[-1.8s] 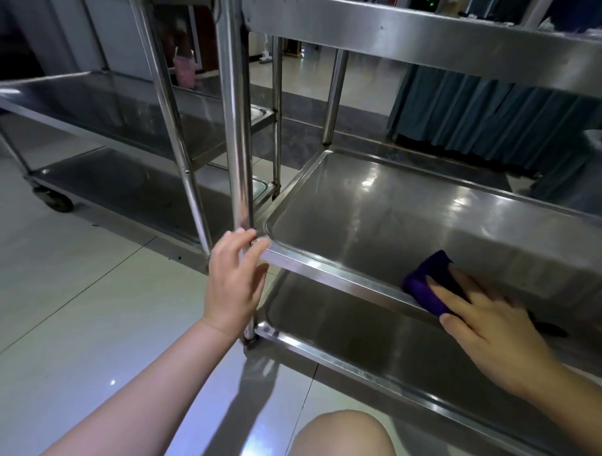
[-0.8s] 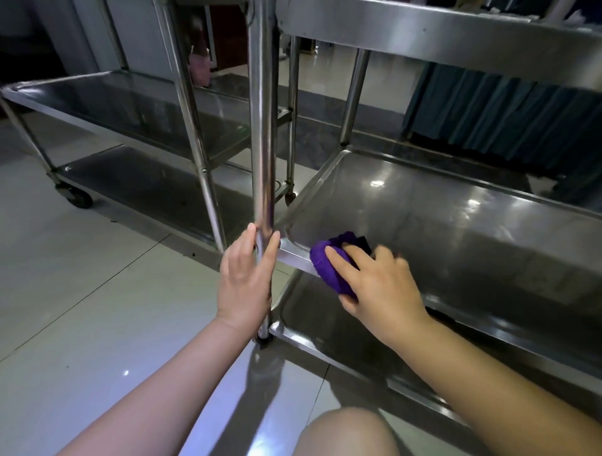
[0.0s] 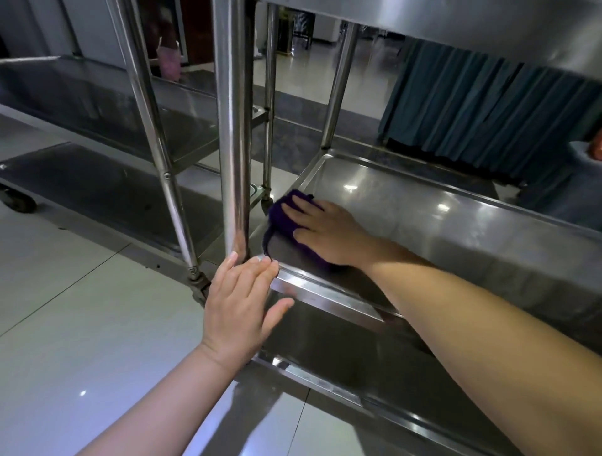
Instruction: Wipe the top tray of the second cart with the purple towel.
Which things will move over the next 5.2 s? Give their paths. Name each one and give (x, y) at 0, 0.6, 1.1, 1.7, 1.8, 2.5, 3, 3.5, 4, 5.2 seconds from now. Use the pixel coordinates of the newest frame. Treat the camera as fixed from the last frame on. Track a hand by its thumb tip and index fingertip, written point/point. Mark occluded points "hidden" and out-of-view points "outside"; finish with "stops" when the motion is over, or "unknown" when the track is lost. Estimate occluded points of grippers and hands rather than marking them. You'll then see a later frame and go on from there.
purple towel: (295, 218) (367, 209) (295, 212) (467, 237) (472, 244) (293, 238) (450, 251) (501, 277) (399, 270) (506, 295)
left hand: (287, 290)/(269, 262) (282, 281)/(268, 261) (287, 286)/(270, 267) (286, 282)/(267, 265) (287, 282)/(268, 265) (286, 286)/(268, 265) (369, 318)/(356, 305) (358, 319)/(355, 308) (358, 315)/(351, 305) (473, 366)/(478, 359)
right hand: (293, 231)/(281, 211) (365, 222)/(357, 208) (292, 222)/(284, 201) (457, 247)/(459, 226) (457, 255)/(458, 236) (293, 254)/(279, 221) (446, 267)/(439, 241) (489, 287)/(488, 255) (399, 291)/(382, 251) (488, 309)/(486, 273)

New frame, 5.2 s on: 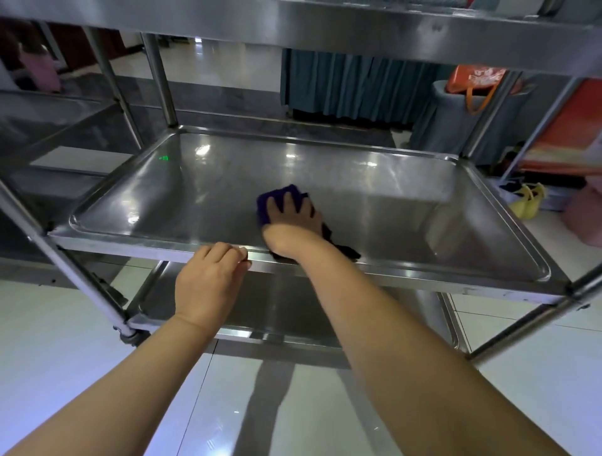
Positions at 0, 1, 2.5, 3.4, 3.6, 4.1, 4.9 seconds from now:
purple towel: (284, 209) (462, 226) (416, 256) (515, 280) (474, 276) (273, 251) (53, 222)
left hand: (241, 265)/(237, 257) (331, 285)/(336, 270) (329, 280)/(331, 268) (319, 284)/(337, 259) (320, 289)/(337, 262) (185, 323)/(205, 311) (29, 325)/(42, 313)
right hand: (265, 222)/(272, 196) (444, 232)/(447, 210) (408, 281)/(402, 247) (513, 310)/(524, 270) (465, 303)/(480, 263) (274, 282)/(273, 236) (61, 250)/(48, 202)

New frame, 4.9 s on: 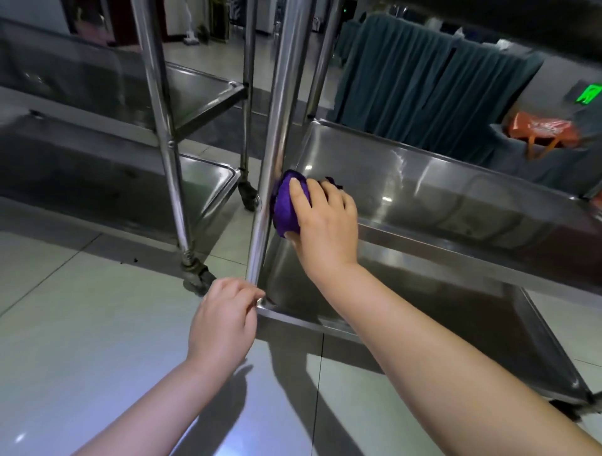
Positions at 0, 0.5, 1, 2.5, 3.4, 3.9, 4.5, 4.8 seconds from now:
purple towel: (293, 202) (403, 303) (507, 378) (547, 368) (496, 326) (503, 342) (457, 292) (458, 329)
left hand: (244, 310)/(260, 298) (361, 341)/(344, 300) (515, 414)/(516, 372) (481, 363)/(455, 317) (476, 367)/(449, 321) (453, 349)/(414, 310) (449, 344)/(411, 308) (447, 347)/(403, 302)
right hand: (288, 233)/(299, 181) (386, 313)/(392, 277) (492, 357)/(478, 359) (534, 365)/(533, 346) (485, 329)/(477, 307) (494, 351)/(483, 328) (443, 290)/(439, 274) (448, 339)/(435, 317)

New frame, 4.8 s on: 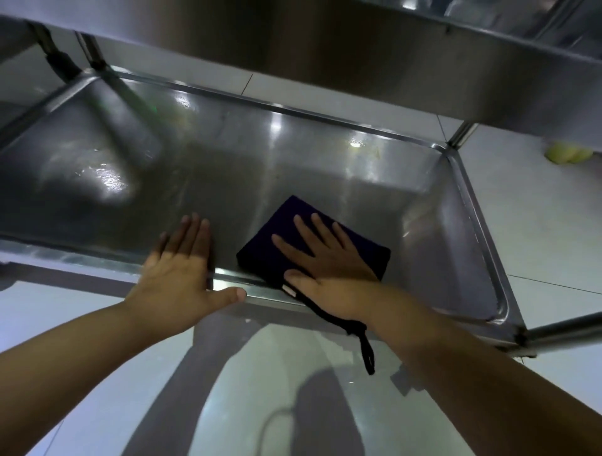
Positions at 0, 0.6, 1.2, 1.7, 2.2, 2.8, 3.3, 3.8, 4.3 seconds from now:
purple towel: (310, 252) (310, 190) (234, 219) (220, 204) (236, 149) (102, 242) (156, 175) (163, 146) (14, 224)
left hand: (247, 289)/(208, 211) (142, 262)/(122, 227) (119, 265)/(115, 197) (24, 254)/(34, 183) (69, 248)/(44, 177) outside outside outside outside
right hand: (285, 270)/(273, 234) (287, 195)/(284, 168) (208, 229)/(205, 192) (192, 212)/(190, 178) (204, 155)/(218, 127) (94, 271)/(58, 233) (127, 186)/(137, 153) (136, 151)/(141, 124) (3, 254)/outside

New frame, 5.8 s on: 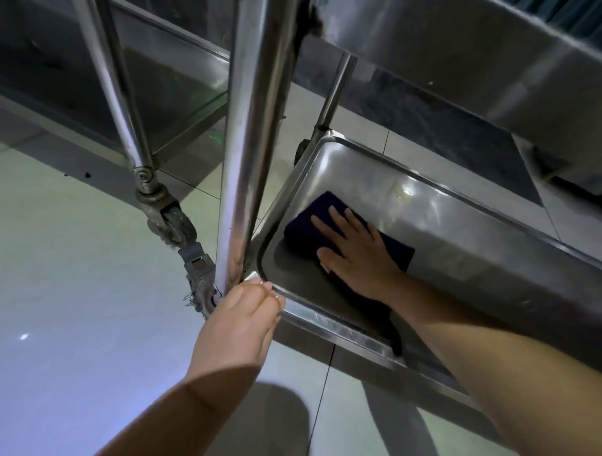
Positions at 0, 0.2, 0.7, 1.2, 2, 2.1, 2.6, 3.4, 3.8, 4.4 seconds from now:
purple towel: (340, 239) (342, 198) (327, 204) (325, 282) (320, 312) (307, 301) (381, 342) (320, 318) (460, 379) outside
left hand: (274, 311)/(280, 308) (267, 311)/(274, 300) (260, 300)/(273, 296) (235, 316)/(242, 328) (234, 288)/(220, 262) (244, 286)/(218, 259) (244, 284)/(221, 263) (233, 341)/(211, 282) (381, 438)/(408, 364) outside/(539, 440)
right hand: (319, 246)/(315, 215) (321, 192)/(321, 170) (306, 203)/(304, 178) (297, 299)/(279, 263) (293, 343)/(275, 290) (257, 331)/(248, 265) (378, 377)/(339, 321) (310, 341)/(262, 293) (474, 428)/(419, 375) outside

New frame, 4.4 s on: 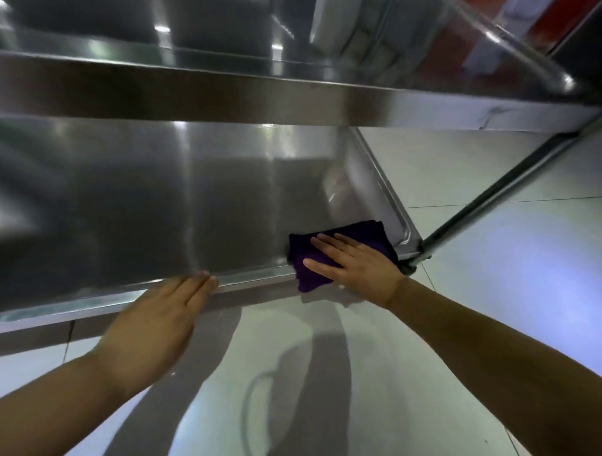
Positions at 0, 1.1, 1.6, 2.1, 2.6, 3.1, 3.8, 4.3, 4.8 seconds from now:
purple towel: (339, 252) (259, 219) (338, 204) (296, 186) (270, 185) (353, 171) (198, 185) (304, 182) (207, 173)
left hand: (163, 352)/(198, 292) (200, 280)/(185, 235) (195, 278)/(177, 250) (192, 290)/(179, 258) (181, 310)/(172, 265) (188, 292)/(177, 261) (99, 322)/(135, 260) outside outside
right hand: (358, 289)/(308, 256) (225, 233)/(232, 194) (312, 207)/(318, 179) (257, 176)/(287, 158) (233, 198)/(238, 166) (317, 160)/(336, 148) (171, 213)/(165, 174) (275, 191)/(290, 165) (169, 167)/(198, 153)

